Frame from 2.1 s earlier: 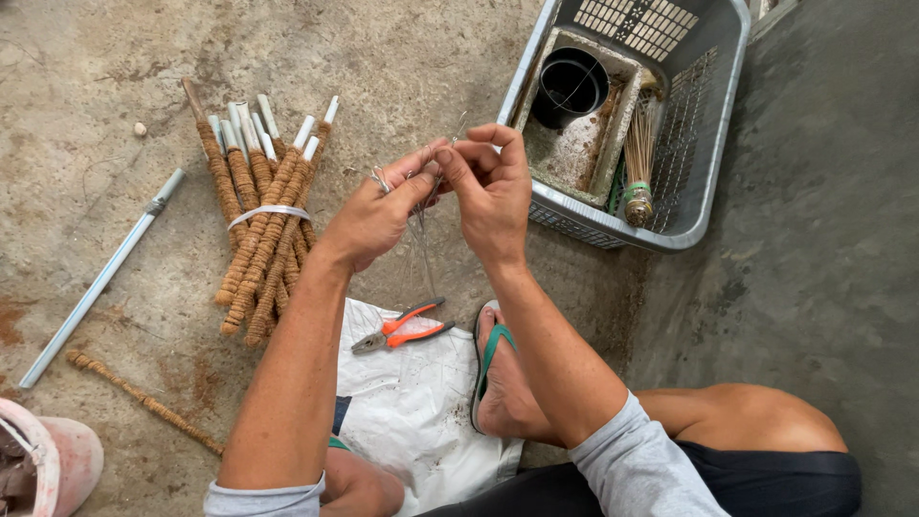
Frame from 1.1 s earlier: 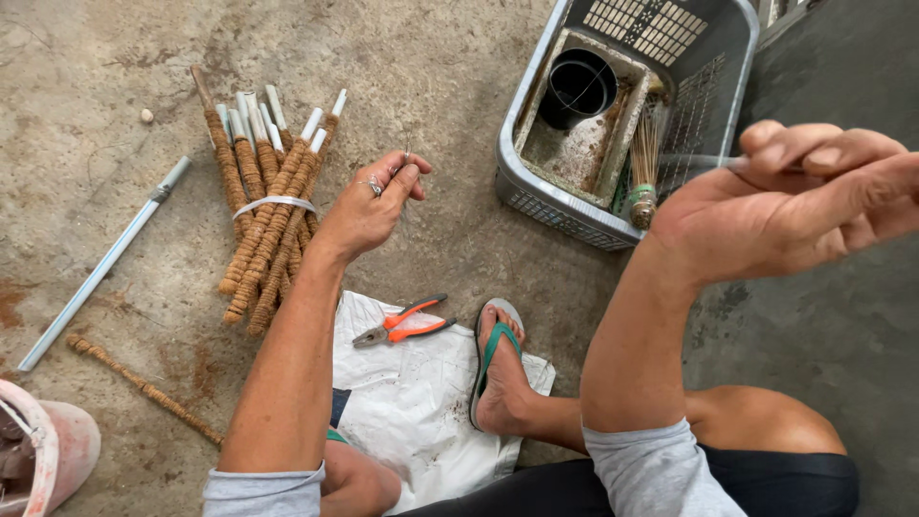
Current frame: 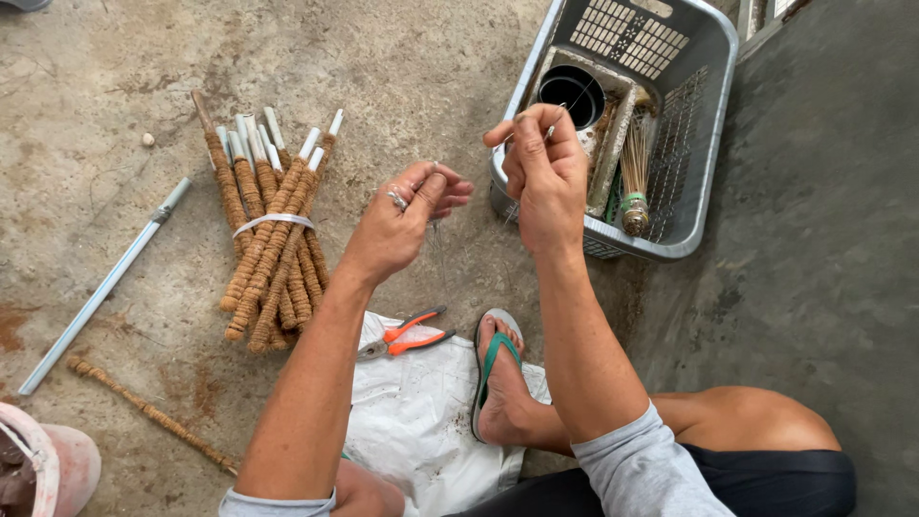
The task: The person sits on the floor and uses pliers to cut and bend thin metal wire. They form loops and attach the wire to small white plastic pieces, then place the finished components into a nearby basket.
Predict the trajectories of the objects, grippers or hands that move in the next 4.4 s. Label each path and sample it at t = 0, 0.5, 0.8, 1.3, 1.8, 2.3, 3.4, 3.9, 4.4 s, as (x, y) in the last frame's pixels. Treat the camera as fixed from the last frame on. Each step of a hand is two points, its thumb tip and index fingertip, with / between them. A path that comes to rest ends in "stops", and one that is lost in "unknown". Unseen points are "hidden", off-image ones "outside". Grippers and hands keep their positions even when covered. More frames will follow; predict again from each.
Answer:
bundle of thin looped metal wires: (428, 218) (377, 224) (376, 224) (423, 244) (440, 234) (406, 239) (419, 226) (381, 230) (435, 212)
left hand: (442, 177)/(460, 187) (388, 172)/(406, 182) (385, 165)/(404, 175) (455, 204)/(474, 217) (459, 221)/(475, 231) (410, 167)/(433, 183) (431, 176)/(453, 159) (372, 173)/(377, 157) (446, 185)/(455, 180)
right hand: (529, 119)/(521, 128) (841, 126)/(827, 98) (668, 101)/(653, 90) (478, 143)/(470, 152) (861, 22)/(808, 27) (680, 65)/(672, 59) (506, 114)/(491, 123) (898, 104)/(843, 133) (449, 156)/(442, 145)

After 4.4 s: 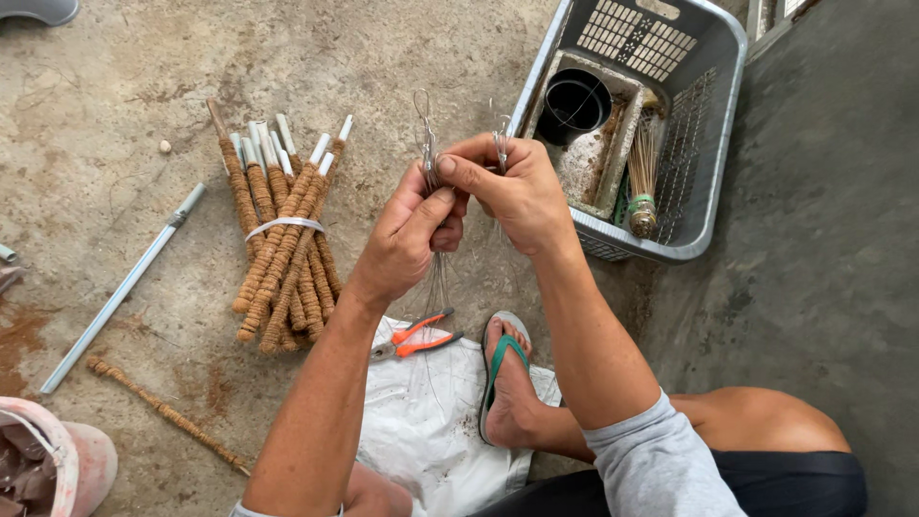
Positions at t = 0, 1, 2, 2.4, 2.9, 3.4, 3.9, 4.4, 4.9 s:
bundle of thin looped metal wires: (435, 215) (805, 142) (677, 96) (704, 136) (493, 166) (611, 128) (707, 180) (472, 168) (496, 174)
left hand: (445, 188)/(455, 184) (441, 220)/(461, 226) (457, 232)/(476, 249) (403, 212)/(425, 214) (429, 172)/(433, 171) (413, 172)/(415, 173) (390, 193)/(398, 186) (430, 191)/(445, 187) (443, 195)/(467, 193)
right hand: (448, 160)/(442, 150) (880, 76)/(877, 110) (800, 42)/(754, 46) (830, 73)/(821, 51) (438, 166)/(439, 170) (611, 62)/(597, 79) (797, 78)/(765, 88) (431, 164)/(434, 154) (451, 157)/(460, 161)

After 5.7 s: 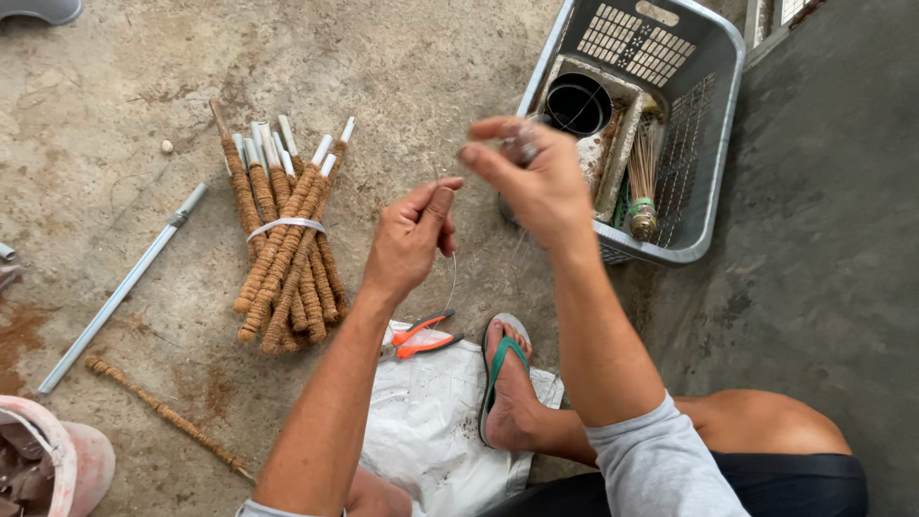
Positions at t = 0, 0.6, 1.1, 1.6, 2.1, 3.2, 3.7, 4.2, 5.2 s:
bundle of thin looped metal wires: (523, 165) (653, 163) (484, 175) (478, 206) (379, 188) (304, 190) (342, 194) (368, 188) (477, 209)
left hand: (448, 195)/(463, 188) (417, 195)/(420, 180) (463, 193)/(467, 171) (477, 235)/(472, 197) (391, 174)/(418, 189) (220, 119)/(277, 161) (255, 116)/(318, 146) (323, 111)/(358, 138) (496, 202)/(500, 201)
right hand: (480, 145)/(482, 134) (751, 95)/(711, 93) (449, 153)/(443, 161) (475, 128)/(451, 161) (389, 245)/(416, 125) (377, 261)/(397, 292) (387, 263)/(394, 299) (395, 267)/(397, 299) (487, 158)/(431, 128)

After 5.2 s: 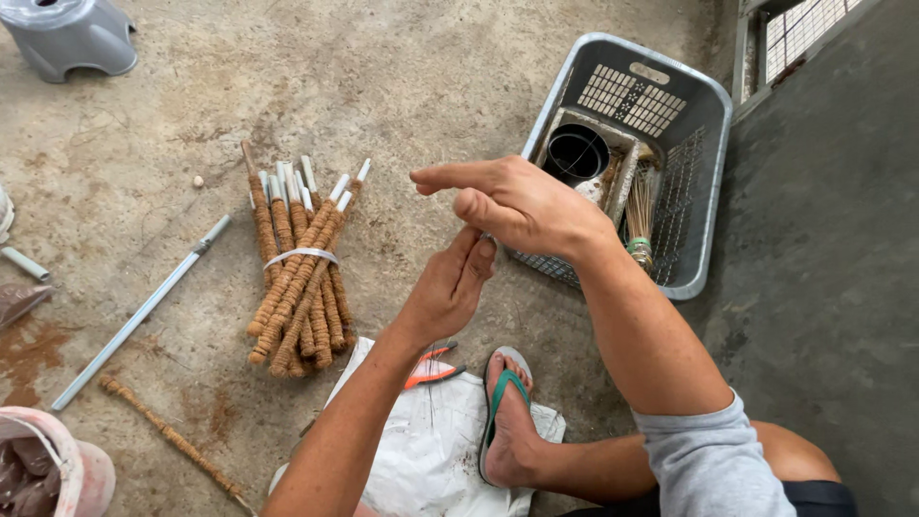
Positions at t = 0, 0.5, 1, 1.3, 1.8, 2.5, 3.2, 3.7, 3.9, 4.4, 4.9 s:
bundle of thin looped metal wires: (467, 251) (453, 284) (442, 294) (452, 294) (386, 248) (286, 231) (282, 234) (278, 241) (277, 238) (297, 238) (299, 260)
left hand: (486, 244)/(492, 244) (469, 235)/(471, 258) (453, 228)/(464, 259) (460, 228)/(468, 266) (336, 175)/(375, 204) (159, 165)/(226, 179) (119, 156)/(193, 172) (95, 175)/(174, 183) (95, 175)/(172, 184) (166, 169)/(196, 176) (173, 157)/(209, 178)
right hand: (471, 202)/(423, 173) (498, 153)/(447, 147) (477, 183)/(451, 144) (488, 229)/(467, 185) (426, 251)/(412, 177) (390, 301)/(386, 332) (394, 301)/(404, 346) (405, 300)/(397, 313) (407, 309)/(395, 315) (411, 294)/(406, 313) (401, 313)/(401, 325)

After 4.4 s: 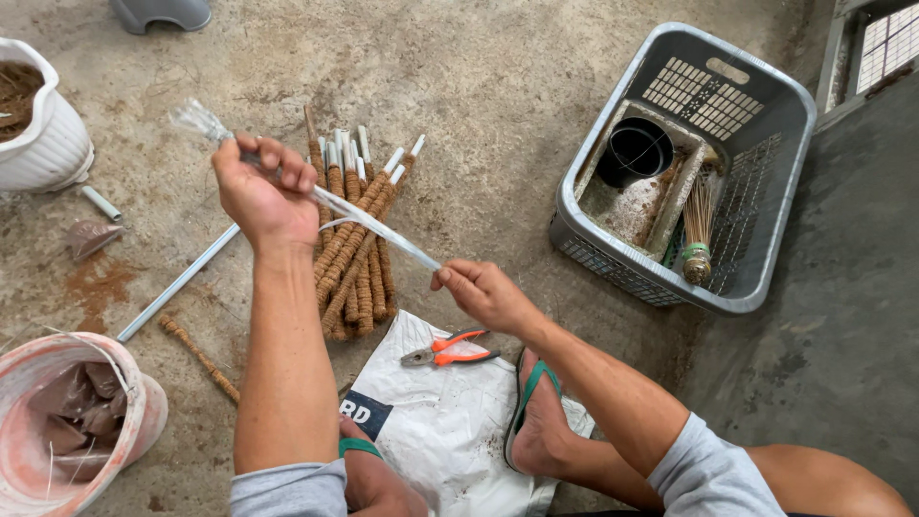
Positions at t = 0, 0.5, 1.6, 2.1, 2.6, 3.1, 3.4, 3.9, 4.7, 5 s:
bundle of thin looped metal wires: (330, 201) (330, 223) (407, 227) (397, 233) (408, 221) (472, 183) (462, 225) (447, 277) (455, 286) (460, 275)
left hand: (215, 120)/(242, 130) (222, 109)/(254, 132) (321, 115)/(322, 158) (294, 109)/(293, 159) (295, 90)/(302, 146) (484, 195)/(484, 220) (536, 256)/(547, 224) (524, 261)/(521, 275) (533, 264)/(530, 275) (528, 254)/(532, 273)
right hand: (435, 269)/(428, 288) (422, 287)/(422, 299) (520, 296)/(521, 309) (519, 316)/(526, 348) (533, 300)/(536, 333) (549, 242)/(549, 263) (550, 258)/(551, 271) (563, 272)/(544, 229) (553, 283)/(549, 252) (579, 262)/(565, 211)

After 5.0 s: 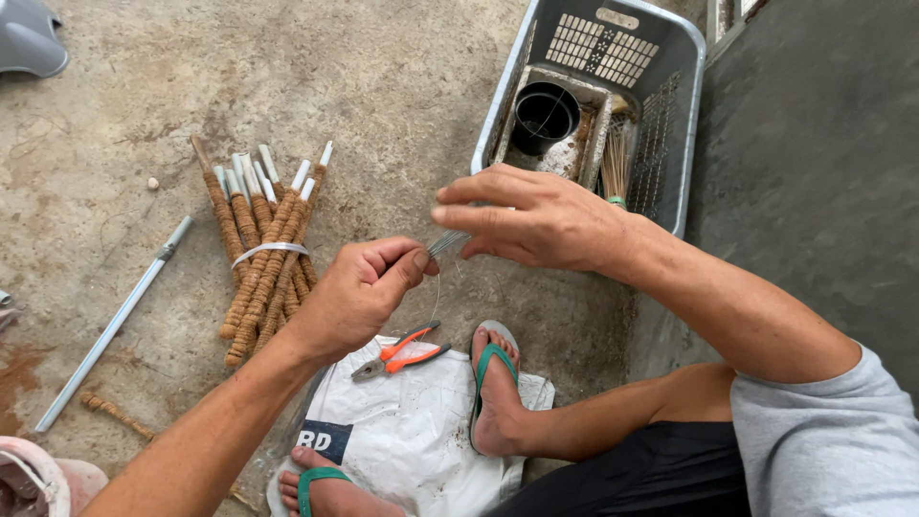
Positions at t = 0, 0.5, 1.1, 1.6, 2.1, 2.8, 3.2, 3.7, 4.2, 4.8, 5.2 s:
bundle of thin looped metal wires: (366, 294) (368, 305) (285, 276) (282, 248) (314, 260) (321, 289) (321, 278) (327, 289) (335, 295) (345, 301) (338, 281)
short single piece of thin wire: (438, 293) (438, 293) (438, 293) (439, 300) (427, 115) (530, 207) (521, 239) (507, 236) (402, 168) (421, 216) (441, 211)
left hand: (427, 260)/(440, 275) (435, 266)/(448, 255) (316, 157)/(335, 169) (297, 128)/(319, 134) (349, 144)/(373, 150) (374, 168)/(398, 172) (384, 176)/(408, 172) (398, 186)/(411, 145) (411, 204)/(425, 174) (412, 220)/(425, 193) (402, 199)/(415, 165)
right hand: (470, 260)/(436, 218) (479, 259)/(446, 242) (423, 265)/(421, 262) (426, 333)/(423, 327) (445, 136)/(428, 128) (498, 138)/(474, 137) (469, 180)/(445, 186) (457, 193)/(439, 201) (444, 223)/(433, 136) (434, 225)/(403, 191) (433, 215)/(406, 200)

